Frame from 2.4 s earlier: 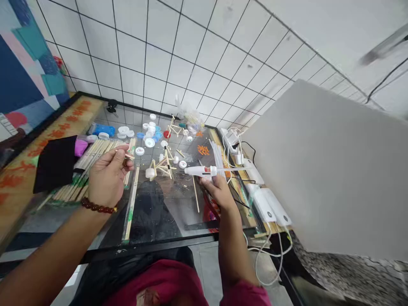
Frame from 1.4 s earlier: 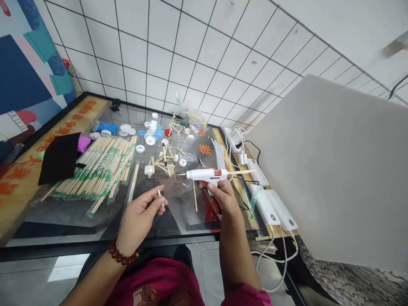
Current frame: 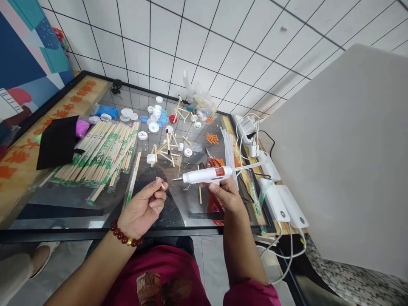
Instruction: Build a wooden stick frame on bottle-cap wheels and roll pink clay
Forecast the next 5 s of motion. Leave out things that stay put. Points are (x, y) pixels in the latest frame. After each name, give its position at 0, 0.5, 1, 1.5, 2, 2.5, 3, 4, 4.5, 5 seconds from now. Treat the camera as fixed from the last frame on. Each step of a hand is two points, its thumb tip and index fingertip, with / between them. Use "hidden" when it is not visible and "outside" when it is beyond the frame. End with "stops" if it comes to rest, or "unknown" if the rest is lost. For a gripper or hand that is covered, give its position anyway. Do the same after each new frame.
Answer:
white hot glue gun: (208, 175) (205, 176) (203, 176) (202, 176) (202, 175) (203, 176) (212, 168) (223, 143) (218, 135) (215, 136)
left hand: (162, 182)/(160, 183) (169, 188)/(172, 187) (167, 185)/(169, 186) (168, 186)/(168, 187) (166, 186)/(167, 187) (167, 186)/(168, 187) (167, 186)/(167, 186) (160, 187)/(159, 189) (160, 188)/(159, 190) (166, 191)/(162, 192)
right hand: (208, 185)/(201, 185) (205, 185)/(201, 187) (203, 185)/(203, 190) (202, 185)/(203, 189) (201, 185)/(203, 189) (202, 185)/(205, 191) (209, 177)/(204, 177) (214, 147)/(212, 148) (210, 141)/(213, 140) (171, 194)/(170, 190)

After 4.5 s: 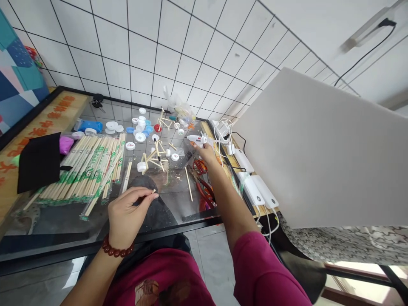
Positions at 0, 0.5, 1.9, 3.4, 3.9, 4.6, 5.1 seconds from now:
short wooden stick piece: (154, 191) (158, 194) (185, 150) (171, 161) stops
left hand: (155, 192)/(154, 194) (161, 194)/(157, 195) (130, 211)/(120, 197) (125, 206)/(107, 190) stops
right hand: (194, 145)/(197, 144) (165, 195)/(164, 192) (185, 151)/(184, 154) (171, 161)/(173, 161) stops

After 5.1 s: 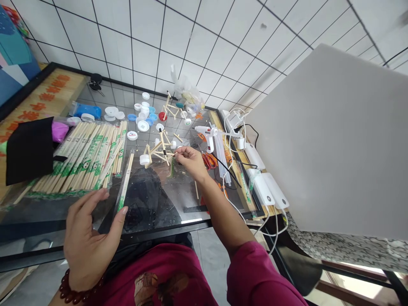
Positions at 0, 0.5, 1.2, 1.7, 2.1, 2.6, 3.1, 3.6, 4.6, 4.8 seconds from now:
left hand: (123, 205)/(105, 186) (124, 204)/(105, 188) (126, 203)/(109, 187) (125, 205)/(106, 184) (125, 204)/(107, 184) (131, 184)/(114, 154) (153, 165)/(143, 136) (152, 163)/(147, 142) stops

